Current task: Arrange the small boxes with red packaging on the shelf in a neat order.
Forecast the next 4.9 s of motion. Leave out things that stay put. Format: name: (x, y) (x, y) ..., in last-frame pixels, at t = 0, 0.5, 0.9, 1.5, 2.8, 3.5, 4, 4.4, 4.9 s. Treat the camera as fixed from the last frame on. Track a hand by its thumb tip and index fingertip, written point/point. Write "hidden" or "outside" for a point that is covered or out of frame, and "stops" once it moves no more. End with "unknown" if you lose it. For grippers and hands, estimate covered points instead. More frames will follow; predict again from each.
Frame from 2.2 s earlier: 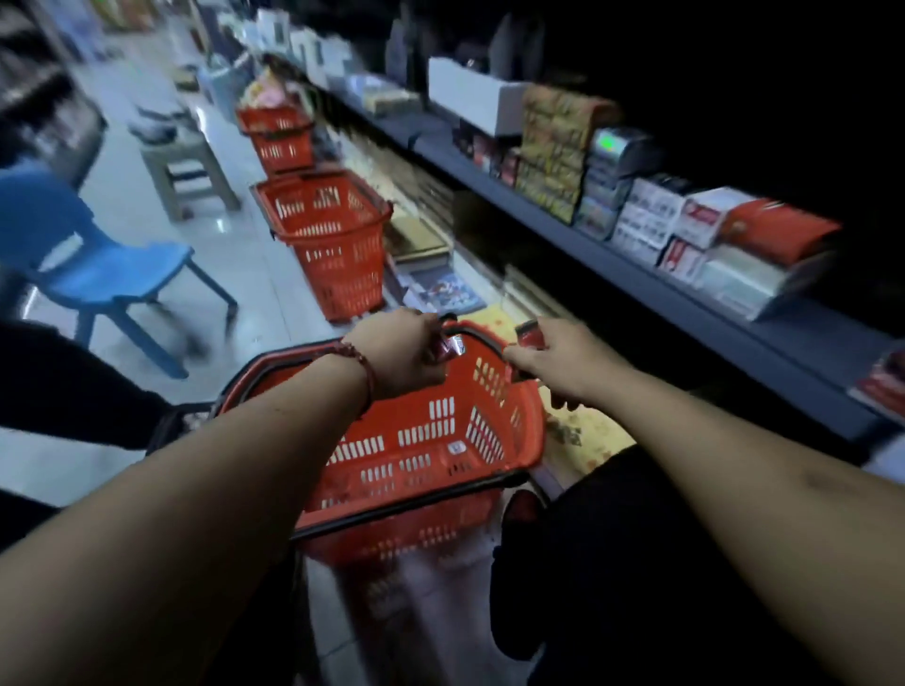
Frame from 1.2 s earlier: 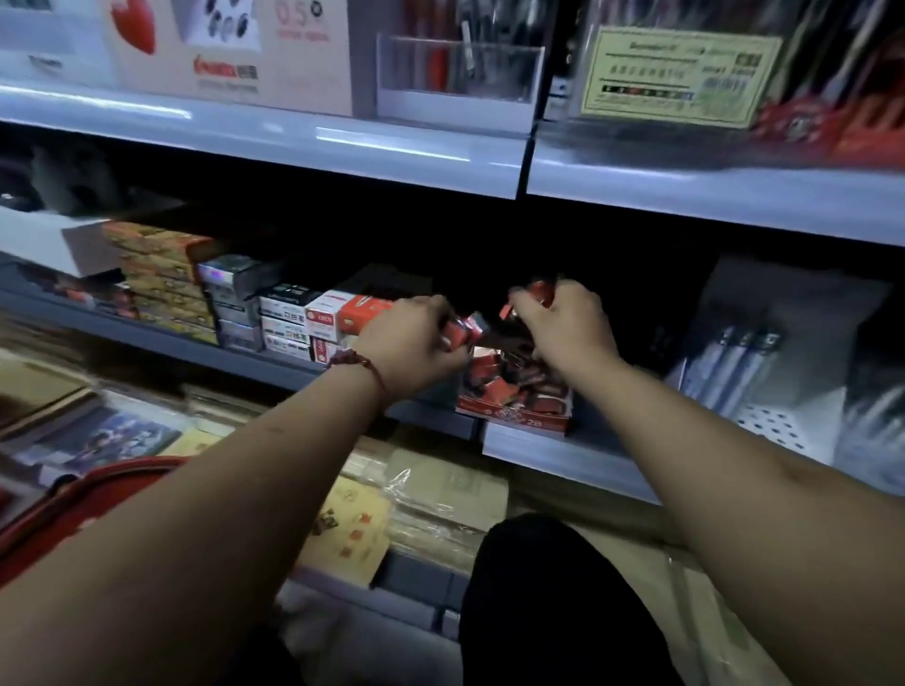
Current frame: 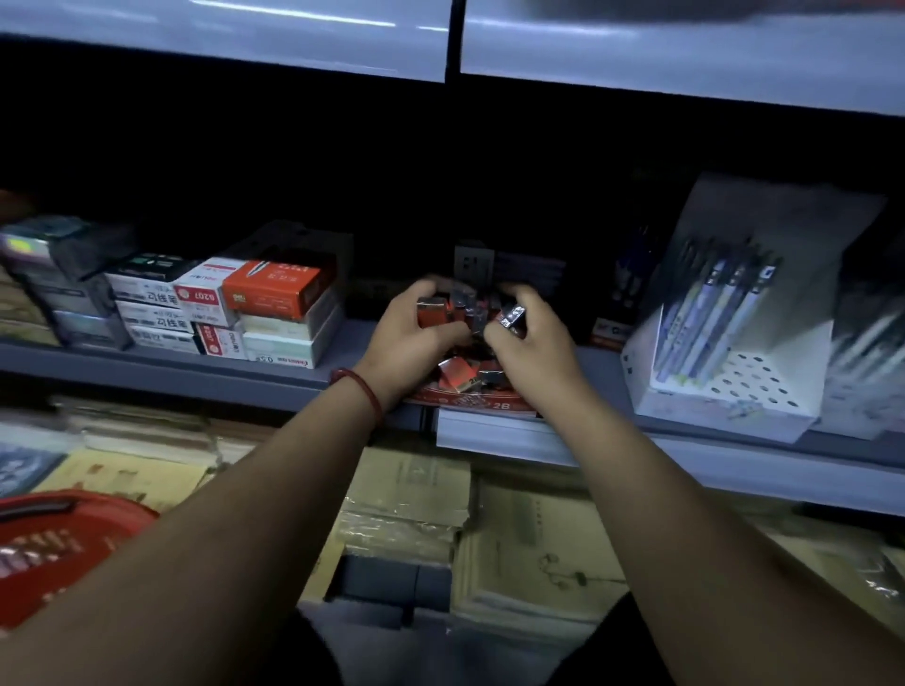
handful of small red boxes: (441, 310) (456, 286) (470, 319) hidden hidden hidden hidden hidden hidden
small red eraser box: hidden hidden hidden hidden (412, 398) (410, 369) (407, 326) (471, 329) (465, 341)
left hand: (468, 333)/(467, 302) (478, 301)/(479, 309) (465, 252)/(485, 290) (413, 250)/(446, 270) (409, 375)/(430, 320) (403, 334)/(414, 335) (407, 334)/(405, 308) (455, 343)/(457, 314) (439, 357)/(442, 329)
right hand: (482, 320)/(493, 287) (487, 323)/(504, 311) (468, 341)/(499, 295) (487, 285)/(494, 301) (521, 295)/(520, 326) (522, 300)/(513, 305) (508, 308)/(514, 285) (508, 317)/(499, 312) (472, 367)/(473, 332)

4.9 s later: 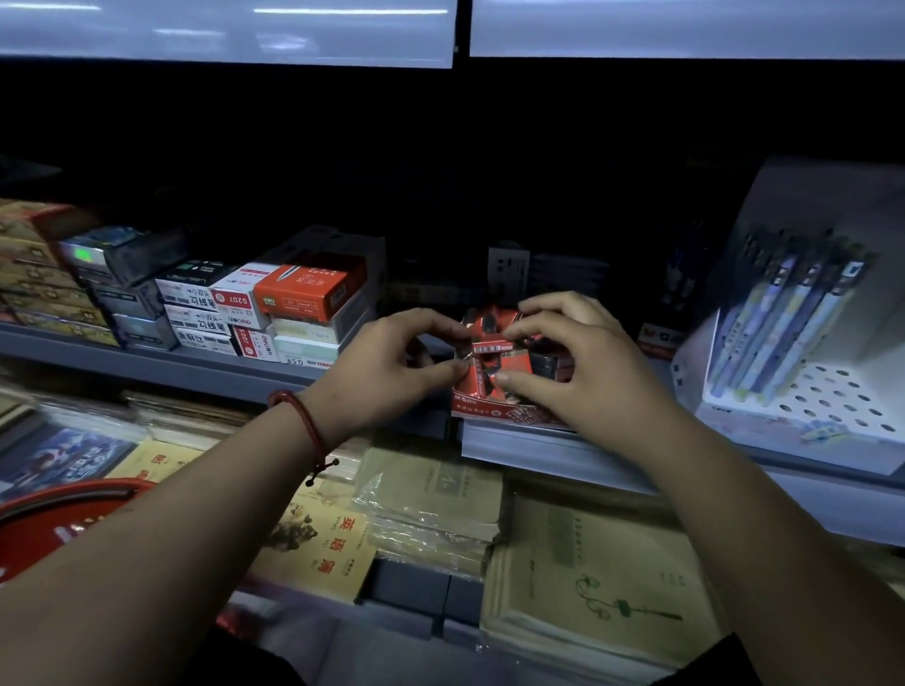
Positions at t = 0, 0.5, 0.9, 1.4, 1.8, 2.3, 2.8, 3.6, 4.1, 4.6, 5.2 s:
small red eraser box: hidden (467, 371) (472, 368) (474, 368) (470, 356) (504, 299) (511, 315) (497, 321) hidden hidden hidden
small red eraser box: (516, 365) (516, 365) (520, 358) (516, 357) (518, 353) (560, 307) (553, 313) hidden hidden hidden hidden
small red eraser box: hidden hidden hidden hidden hidden hidden hidden hidden hidden (493, 383) (495, 288)
small red eraser box: hidden hidden hidden hidden hidden (510, 382) (510, 382) (510, 382) (510, 380) (522, 385) (544, 307)
left hand: (464, 363)/(468, 334) (478, 384)/(472, 358) (475, 366)/(466, 357) (483, 366)/(474, 351) (482, 382)/(484, 343) (495, 287)/(487, 272) (505, 290)/(503, 294) (489, 363)/(487, 358) (492, 380)/(464, 403) (505, 395)/(489, 392) (492, 292)/(483, 305)
right hand: (497, 375)/(500, 337) (504, 369)/(504, 324) (500, 369)/(511, 341) (498, 368)/(508, 319) (499, 374)/(511, 341) (583, 288)/(588, 297) (572, 297)/(575, 313) (521, 369)/(521, 357) (495, 382)/(511, 352) (526, 376)/(539, 368) (562, 289)/(565, 282)

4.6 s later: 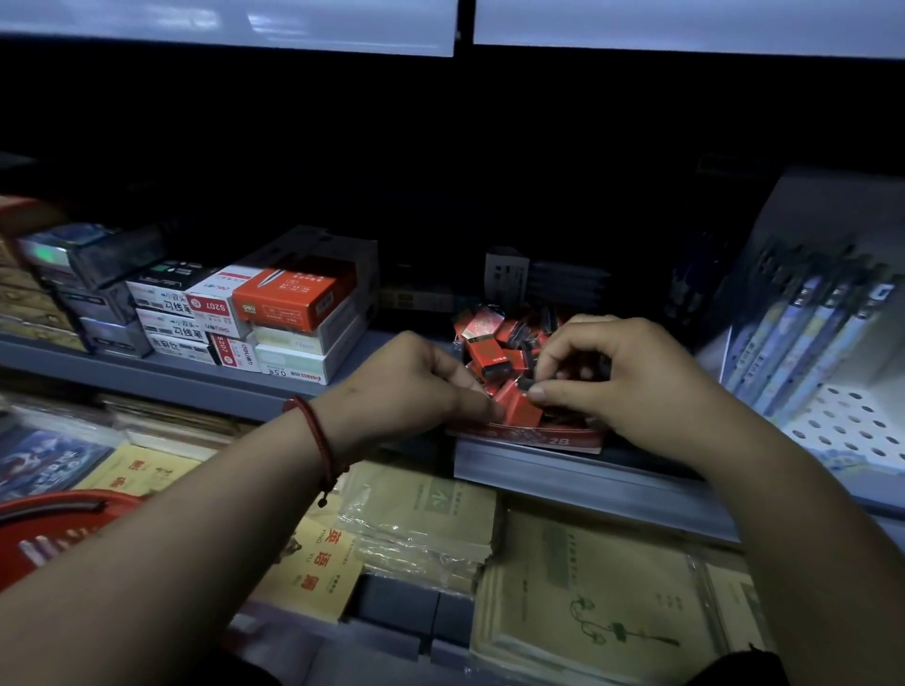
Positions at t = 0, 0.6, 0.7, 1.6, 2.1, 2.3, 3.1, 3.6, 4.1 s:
red 2B cardboard display tray: (527, 412) (527, 412) (527, 412) (527, 412) (539, 403) (537, 402) (453, 386) (457, 385) (535, 399)
small red eraser box: (489, 402) (493, 299) (500, 305) hidden hidden hidden hidden hidden hidden
small red eraser box: (520, 405) (545, 321) (551, 310) (545, 323) (545, 323) (545, 323) hidden hidden hidden
left hand: (502, 415)/(485, 411) (490, 304)/(479, 317) (502, 307)/(486, 319) (475, 314)/(479, 307) (490, 395)/(470, 321) (483, 437)/(476, 321) (404, 431)/(386, 304) (408, 421)/(397, 299) (470, 403)/(468, 322)
right hand: (525, 396)/(540, 388) (565, 303)/(568, 295) (575, 297)/(576, 300) (618, 361)/(605, 337) (603, 379)/(582, 343) (603, 377)/(583, 342) (490, 412)/(497, 349) (518, 392)/(515, 343) (607, 385)/(588, 359)

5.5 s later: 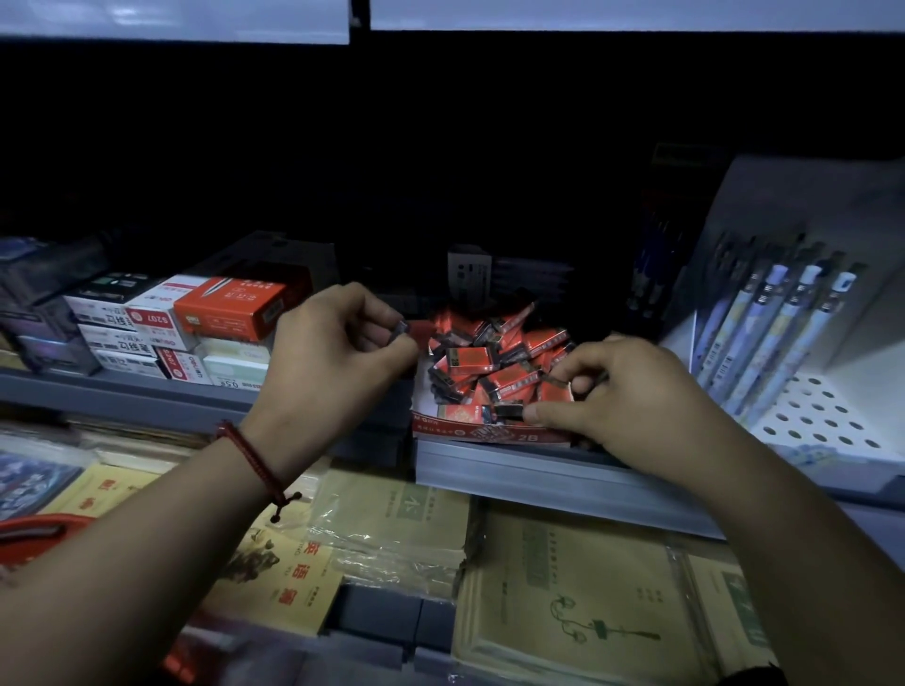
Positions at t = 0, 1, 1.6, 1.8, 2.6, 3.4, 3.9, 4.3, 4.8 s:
small red eraser box: (416, 335) (482, 328) hidden hidden hidden hidden hidden hidden hidden
small red eraser box: (511, 382) (511, 382) (511, 382) (507, 386) (509, 342) (510, 340) hidden hidden hidden
left hand: (403, 340)/(397, 332) (481, 338)/(475, 321) (466, 365)/(466, 356) (466, 404)/(470, 391) (478, 346)/(479, 340) (471, 332)/(468, 307) (447, 395)/(438, 390) (433, 396)/(427, 411) (452, 375)/(451, 379)
right hand: (520, 413)/(549, 385) (502, 311)/(516, 303) (541, 350)/(537, 333) (513, 400)/(509, 369) (536, 355)/(522, 339) (537, 353)/(526, 334) (499, 389)/(495, 382) (468, 412)/(479, 417) (442, 394)/(467, 422)

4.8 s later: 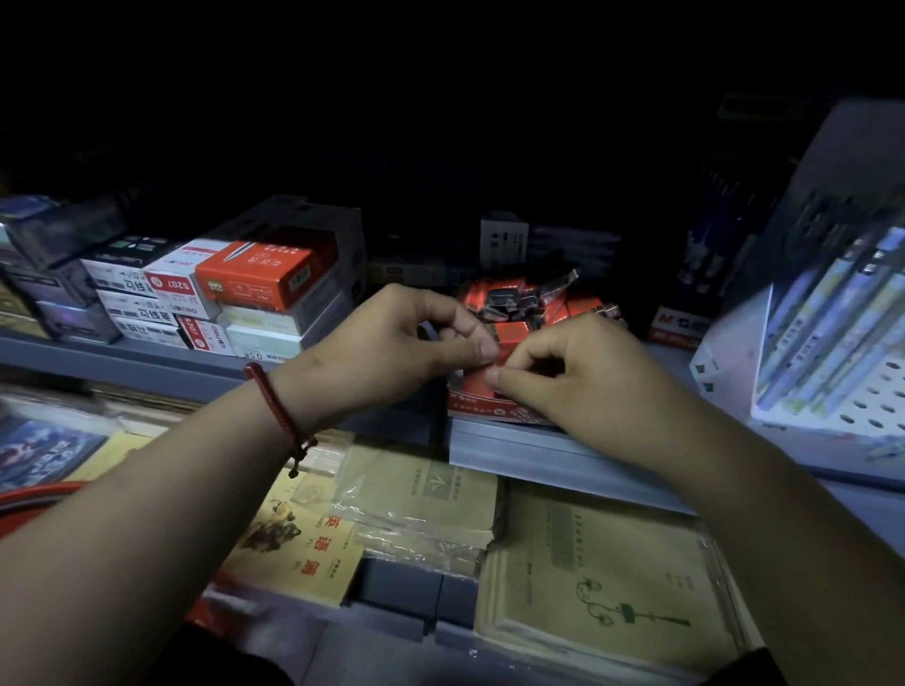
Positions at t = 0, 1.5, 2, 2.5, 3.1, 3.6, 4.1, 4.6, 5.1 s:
small red eraser box: hidden hidden hidden (466, 381) (475, 382) (471, 374) (464, 362) (444, 330) (462, 356)
small red eraser box: hidden (523, 386) (529, 374) (528, 378) (525, 379) (532, 379) (547, 357) (504, 377) (517, 369)
left hand: (493, 351)/(491, 355) (489, 384)/(506, 375) (489, 373)/(482, 378) (460, 354)/(471, 366) (478, 367)/(459, 370) (477, 370)/(461, 358) (452, 336)/(470, 330) (424, 339)/(454, 317) (460, 348)/(459, 335)
right hand: (482, 371)/(508, 401) (521, 367)/(523, 375) (530, 384)/(538, 353) (524, 374)/(553, 365) (533, 369)/(534, 363) (543, 364)/(533, 369) (541, 365)/(534, 353) (518, 386)/(525, 391) (523, 354)/(527, 371)

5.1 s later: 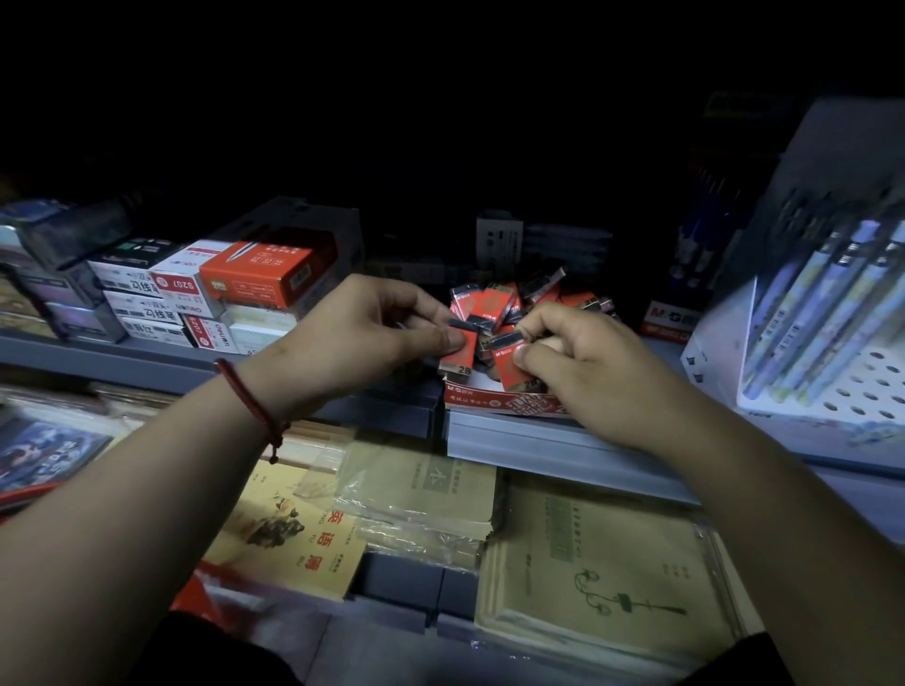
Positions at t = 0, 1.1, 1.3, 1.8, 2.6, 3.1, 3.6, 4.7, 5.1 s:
small red eraser box: (458, 351) (468, 369) (470, 370) (473, 375) (468, 373) (499, 376) (499, 376) hidden hidden
left hand: (456, 343)/(456, 330) (466, 347)/(468, 356) (475, 352)/(472, 356) (468, 358)/(493, 364) (460, 347)/(482, 349) (464, 352)/(484, 361) (501, 366)/(486, 379) (510, 366)/(515, 364) (509, 366)/(517, 362)
right hand: (517, 348)/(521, 364) (518, 341)/(525, 357) (518, 341)/(525, 357) (509, 362)/(507, 348) (505, 384)/(516, 365) (570, 342)/(539, 342) (554, 378)/(556, 367) (548, 386)/(533, 386) (542, 384)/(516, 377)

